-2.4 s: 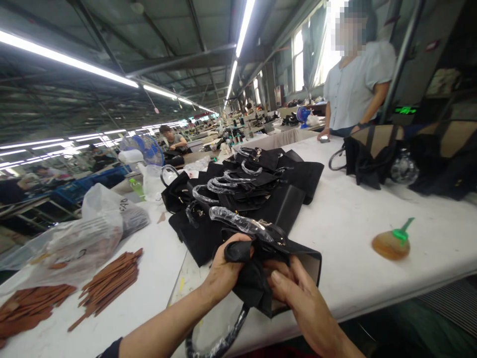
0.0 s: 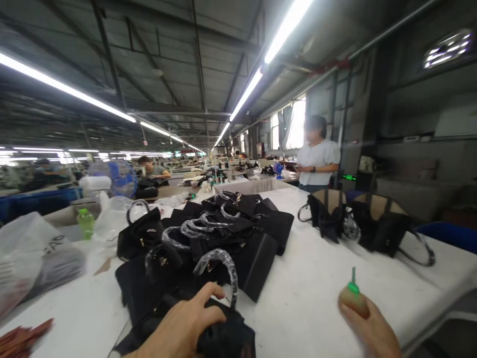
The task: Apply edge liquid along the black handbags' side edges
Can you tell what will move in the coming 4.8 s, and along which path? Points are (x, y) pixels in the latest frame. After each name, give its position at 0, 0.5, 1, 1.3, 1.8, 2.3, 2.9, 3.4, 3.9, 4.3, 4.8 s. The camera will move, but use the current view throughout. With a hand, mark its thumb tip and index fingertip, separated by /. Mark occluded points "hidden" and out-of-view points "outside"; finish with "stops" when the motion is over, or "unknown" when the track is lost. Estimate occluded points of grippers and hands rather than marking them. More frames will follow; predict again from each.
black handbag with plastic-wrapped handles: (212, 333) outside outside outside outside outside outside outside outside outside outside
amber squeeze bottle with green nozzle: (353, 301) (370, 356) outside outside (343, 351) (340, 353) (343, 357) outside outside outside outside
left hand: (207, 351)/(226, 338) (242, 305)/(250, 304) (284, 318)/(278, 311) (281, 317)/(280, 312) (279, 317)/(282, 314) (278, 317)/(282, 314) (277, 319)/(278, 315) (277, 318)/(279, 315) (277, 318)/(278, 316) (276, 319)/(277, 316) (276, 319)/(273, 316)
right hand: (344, 303)/(353, 297) outside/(373, 344) outside outside (338, 348)/(339, 339) (334, 350)/(335, 344) (336, 350)/(336, 343) outside outside/(334, 357) outside/(336, 354) outside

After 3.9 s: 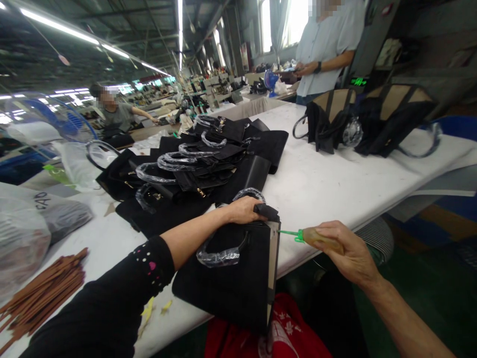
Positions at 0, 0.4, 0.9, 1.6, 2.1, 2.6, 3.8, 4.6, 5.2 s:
black handbag with plastic-wrapped handles: (230, 268) (229, 271) (230, 271) (230, 273) (229, 273) (229, 273) (224, 266) (215, 244) (202, 237)
amber squeeze bottle with green nozzle: (320, 240) (320, 239) (320, 252) (317, 267) (319, 255) (316, 264) (311, 285) (305, 265) (330, 253)
left hand: (266, 220)/(268, 218) (266, 221)/(267, 219) (266, 221)/(263, 220) (265, 221)/(262, 219) (265, 221)/(262, 220) (265, 221)/(262, 219) (258, 218)/(257, 217) (232, 210)/(234, 212) (207, 216)/(218, 213)
right hand: (317, 244)/(314, 237) (317, 243)/(315, 235) (316, 256)/(313, 249) (314, 266)/(309, 260) (315, 260)/(310, 253) (311, 270)/(305, 264) (311, 285)/(303, 280) (300, 268)/(291, 262) (326, 255)/(330, 245)

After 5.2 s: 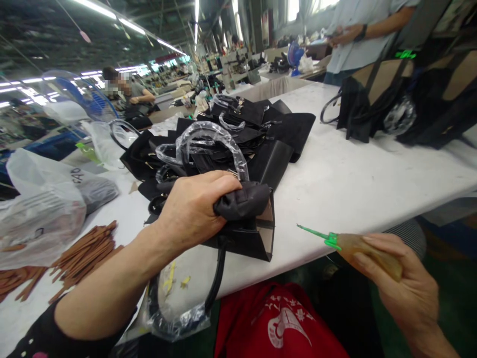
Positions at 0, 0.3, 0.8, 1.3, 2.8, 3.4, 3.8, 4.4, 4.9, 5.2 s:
black handbag with plastic-wrapped handles: (224, 223) (232, 235) (235, 233) (235, 231) (237, 235) (235, 236) (232, 244) (228, 273) (230, 279) (228, 288)
amber squeeze bottle with green nozzle: (363, 254) (357, 258) (327, 249) (324, 246) (322, 255) (323, 269) (329, 261) (331, 278) (335, 274) (336, 281)
left hand: (229, 200)/(240, 199) (245, 214)/(255, 210) (253, 206)/(253, 206) (252, 203)/(254, 204) (251, 207)/(256, 208) (249, 213)/(254, 214) (243, 226)/(250, 226) (230, 257)/(243, 256) (226, 274)/(240, 278) (227, 285)/(241, 285)
right hand: (357, 255)/(363, 245) (353, 257)/(357, 249) (323, 251)/(321, 244) (320, 245)/(317, 241) (319, 256)/(310, 248) (320, 263)/(316, 258) (324, 265)/(321, 259) (327, 278)/(323, 272) (327, 275)/(325, 267) (330, 279)/(329, 272)

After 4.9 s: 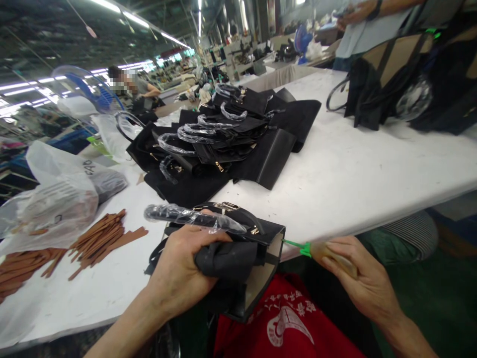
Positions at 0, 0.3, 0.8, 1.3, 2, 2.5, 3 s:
black handbag with plastic-wrapped handles: (224, 257) (221, 264) (222, 268) (225, 267) (228, 264) stops
amber squeeze bottle with green nozzle: (332, 259) (332, 265) (326, 268) (328, 276) (327, 268) (328, 281) (328, 281)
left hand: (220, 252)/(234, 256) (221, 262)/(234, 262) (227, 267)/(239, 264) (228, 275)/(234, 262) (220, 267)/(235, 260) (224, 279)/(234, 259) (225, 274)/(237, 258)
right hand: (324, 259)/(322, 252) (327, 263)/(326, 256) (323, 267)/(322, 260) (324, 268)/(322, 264) (326, 264)/(323, 259) (327, 274)/(321, 268) (327, 278)/(323, 273)

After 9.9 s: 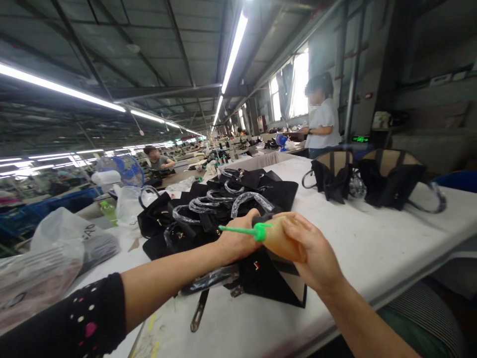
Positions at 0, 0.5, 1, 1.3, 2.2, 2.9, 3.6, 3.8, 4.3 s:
black handbag with plastic-wrapped handles: hidden (247, 308) (259, 324) stops
amber squeeze bottle with green nozzle: (281, 239) (373, 300) (376, 316) (372, 315) (362, 307) (368, 327) (364, 319) (368, 338) outside
right hand: (284, 222)/(279, 221) (373, 272)/(360, 266) (369, 306)/(372, 293) (366, 309)/(367, 301) (358, 308)/(357, 300) (363, 321)/(359, 313) (362, 323)/(357, 315) (364, 334)/(360, 325) (368, 352)/(361, 341)

